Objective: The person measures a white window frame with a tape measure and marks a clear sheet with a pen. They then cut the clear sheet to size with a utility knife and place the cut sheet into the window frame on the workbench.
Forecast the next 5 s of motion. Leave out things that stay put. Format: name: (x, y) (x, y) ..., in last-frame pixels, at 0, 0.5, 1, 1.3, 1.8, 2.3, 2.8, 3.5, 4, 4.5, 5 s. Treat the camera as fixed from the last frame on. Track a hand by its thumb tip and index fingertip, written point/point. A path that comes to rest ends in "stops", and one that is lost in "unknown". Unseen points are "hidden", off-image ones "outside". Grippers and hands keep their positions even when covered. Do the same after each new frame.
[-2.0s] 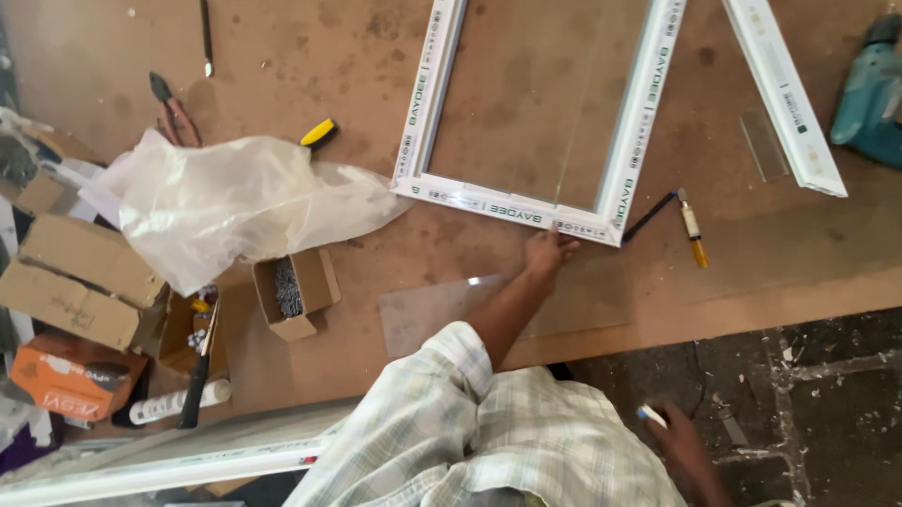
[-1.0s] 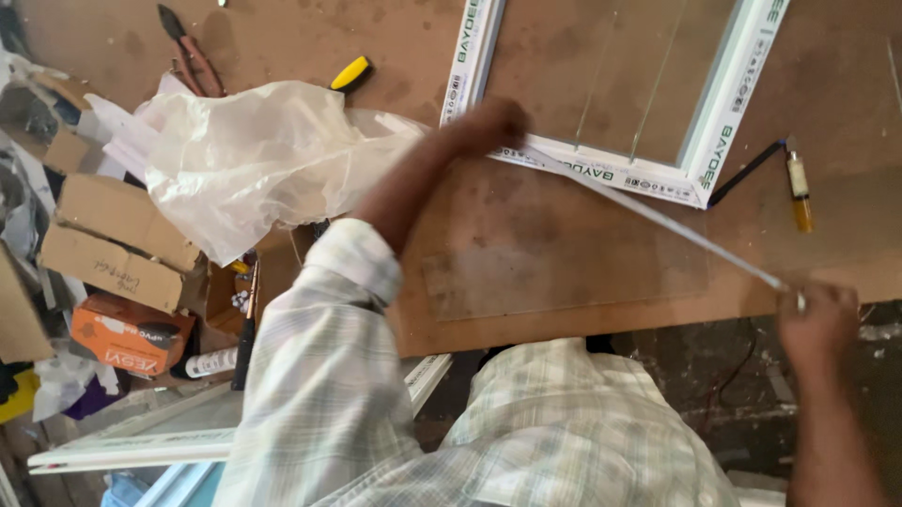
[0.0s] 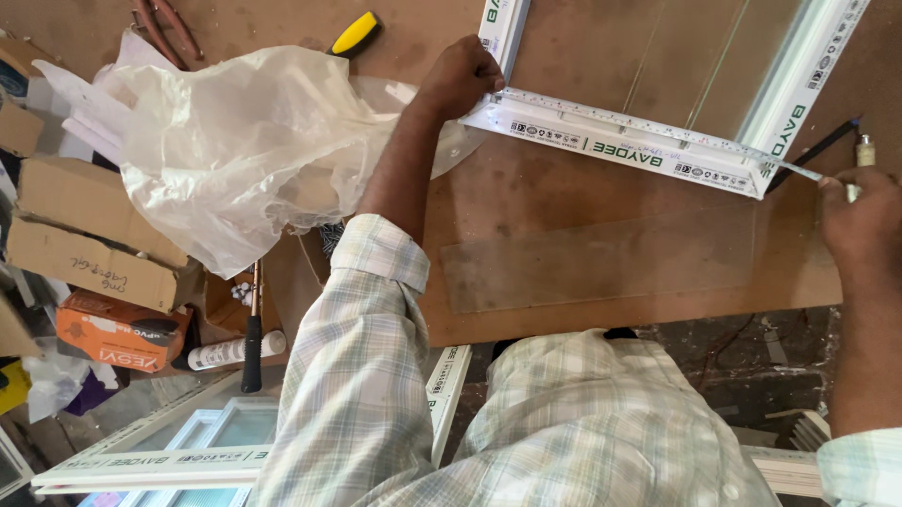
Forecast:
blue tape measure: (851, 192) (844, 190) (847, 189) (849, 189) (846, 187) (847, 185) (844, 184) (845, 185) (841, 184) (857, 181) (844, 304)
left hand: (502, 84)/(495, 80) (500, 85)/(493, 82) (503, 85)/(497, 80) (505, 84)/(498, 79) (506, 85)/(498, 80) (507, 85)/(498, 78) (505, 84)/(496, 77) (505, 85)/(496, 79) (505, 85)/(497, 79) (515, 82)/(508, 75) (545, 91)/(556, 77)
right hand: (831, 191)/(840, 187) (823, 184)/(831, 183) (826, 178)/(830, 181) (826, 175)/(831, 179) (827, 177)/(828, 179) (828, 172)/(828, 177) (826, 164)/(825, 170) (828, 178)/(829, 179) (821, 168)/(819, 173) (832, 171)/(837, 170) (811, 283)/(819, 281)

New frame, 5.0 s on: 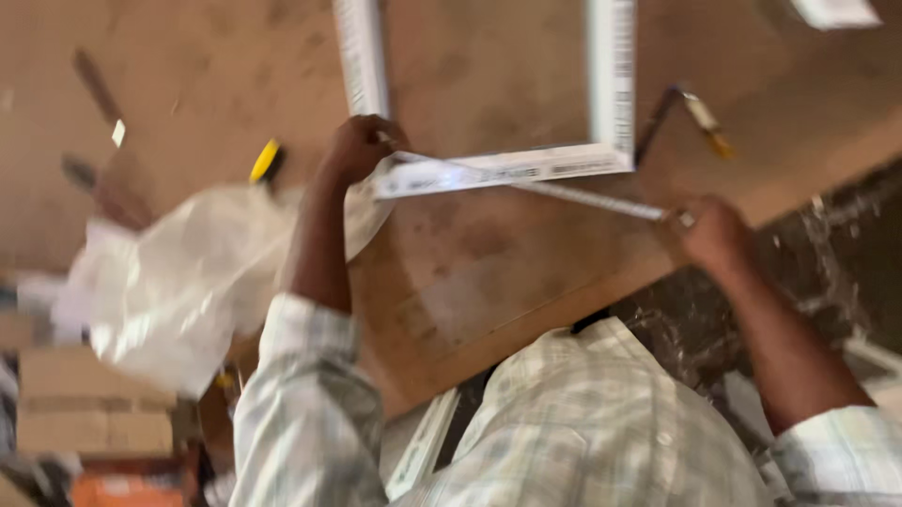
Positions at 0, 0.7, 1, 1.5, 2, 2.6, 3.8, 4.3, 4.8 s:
blue tape measure: (685, 220) (740, 454) (745, 429) (733, 421) (734, 420) (743, 414) stops
black pen with blue ends: (654, 124) (664, 92) (655, 78) (546, 170) (560, 171) (591, 205) (600, 213) stops
left hand: (391, 148)/(396, 135) (701, 122)/(688, 114) (716, 106)/(716, 111) (597, 164)/(607, 182) (609, 197)/(614, 194) (650, 231)/(647, 227) stops
right hand: (671, 213)/(680, 210) (722, 439)/(721, 437) (728, 411)/(728, 411) (718, 408)/(716, 410) (720, 406)/(722, 412) (729, 397)/(731, 407) (735, 397)/(742, 408) stops

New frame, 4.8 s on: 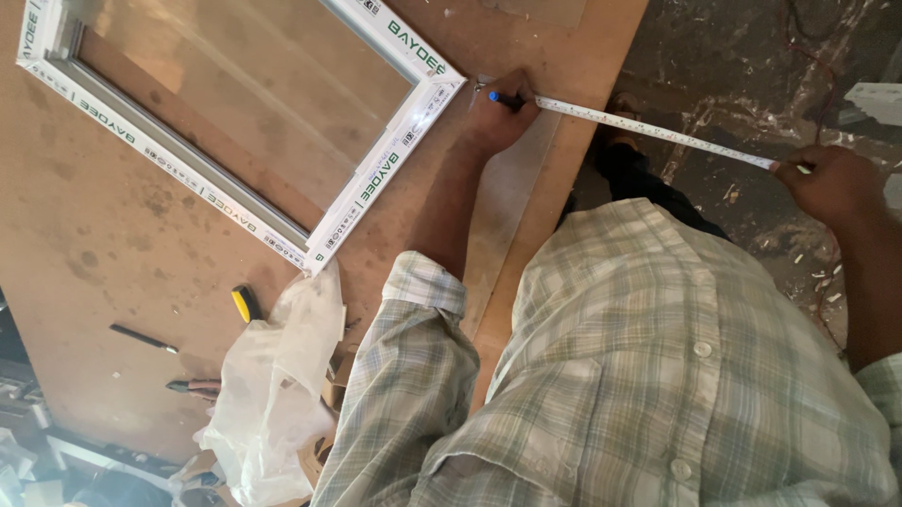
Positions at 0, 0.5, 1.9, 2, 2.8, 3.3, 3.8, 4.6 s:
blue tape measure: (802, 168) (798, 169) (766, 295) (745, 319) (672, 355) (667, 362) stops
black pen with blue ends: (509, 100) (491, 163) (489, 258) (485, 313) (409, 374) (437, 356) (449, 339) (452, 342)
left hand: (532, 101)/(523, 99) (495, 134)/(505, 134) (504, 242)/(501, 232) (503, 294)/(501, 289) (416, 356)/(424, 360) (455, 350)/(451, 348) (462, 339)/(463, 335) (462, 343)/(460, 342)
right hand: (767, 167)/(791, 168) (763, 163)/(784, 165) (744, 295)/(747, 291) (728, 319)/(729, 315) (655, 357)/(663, 354) (651, 364)/(656, 359) stops

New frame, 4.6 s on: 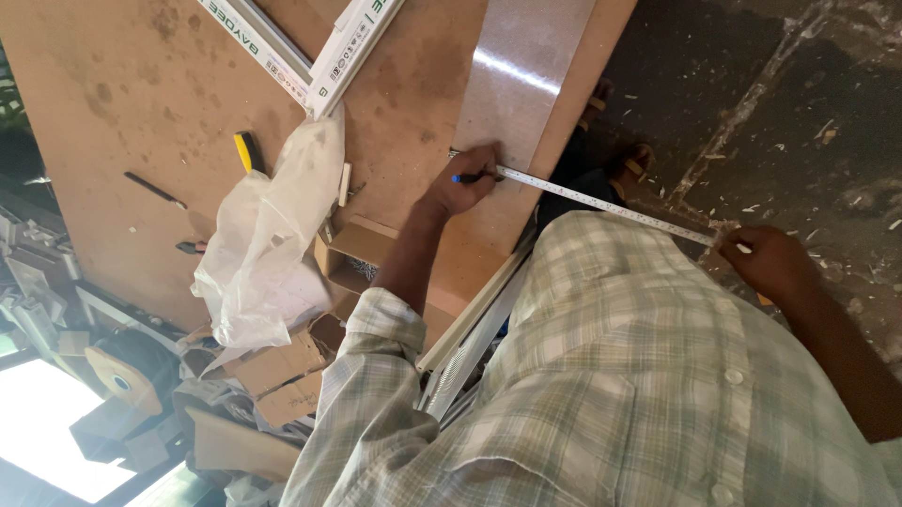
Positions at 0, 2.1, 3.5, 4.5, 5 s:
blue tape measure: (740, 248) (753, 335) outside outside outside
black pen with blue ends: (475, 177) hidden outside outside (636, 42)
left hand: (487, 182)/(484, 178) outside outside outside outside
right hand: (719, 245)/(728, 245) (807, 366)/(802, 360) outside outside outside

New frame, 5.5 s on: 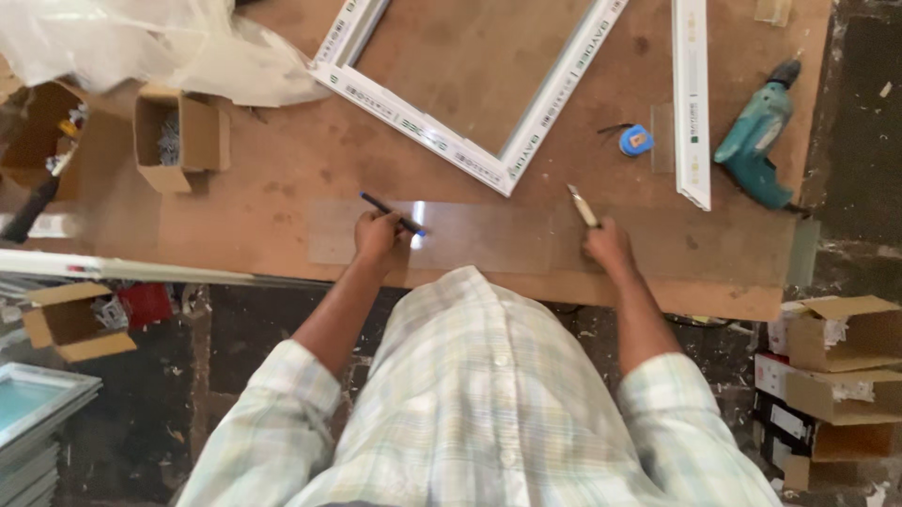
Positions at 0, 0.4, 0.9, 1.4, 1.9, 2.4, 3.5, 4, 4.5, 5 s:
black pen with blue ends: (393, 214) (338, 133) (371, 167) stops
glass cutter with cream and yellow handle: (585, 211) (621, 258) (705, 168) (726, 156) (727, 237) (568, 288) (542, 297) (555, 282) stops
white PVC profile piece with mitred end: (691, 96) (691, 96) (685, 48) (692, 72) (660, 96) (443, 267) (377, 290) stops
left hand: (401, 203)/(403, 208) (365, 133)/(332, 127) (468, 285)/(452, 247) (510, 284)/(491, 257) (497, 285)/(466, 261) (443, 302)/(413, 293) (398, 268)/(339, 290) stops
right hand: (588, 224)/(595, 221) (601, 245)/(608, 271) (664, 168)/(704, 162) (694, 176)/(709, 170) (683, 258)/(710, 251) (570, 303)/(573, 286) (544, 291)/(540, 285) (541, 286)/(545, 280) (534, 291)/(541, 282) (535, 290)/(542, 284)

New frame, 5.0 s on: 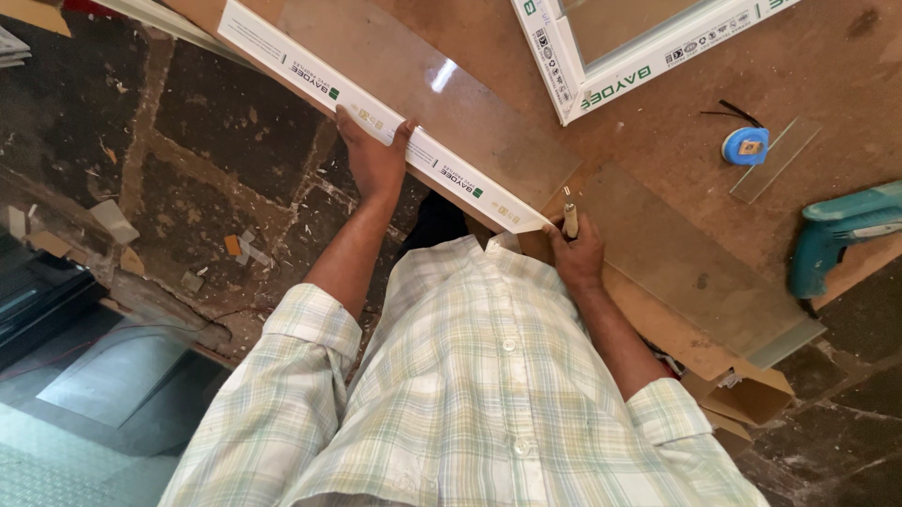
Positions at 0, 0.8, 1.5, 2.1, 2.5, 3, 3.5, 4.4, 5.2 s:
glass cutter with cream and yellow handle: (571, 220) (572, 213) (572, 207) (574, 206) (575, 208) (585, 206) (588, 192) (619, 171) (491, 164)
white PVC profile piece with mitred end: (379, 121) (381, 120) (388, 123) (387, 123) (384, 120) (385, 115) (388, 115) (404, 126) (393, 115)
left hand: (415, 121)/(334, 107) (416, 119)/(334, 104) (413, 116)/(331, 101) (414, 118)/(333, 101) (436, 150)/(335, 97) (438, 161)/(340, 95) (441, 160)/(339, 82) stops
right hand: (546, 227)/(558, 225) (547, 225)/(561, 223) (545, 220)/(557, 217) (546, 221)/(558, 218) (547, 222)/(561, 219) (565, 216)/(570, 218) (560, 216)/(579, 214) (650, 200)/(622, 166) (482, 176)/(472, 145)

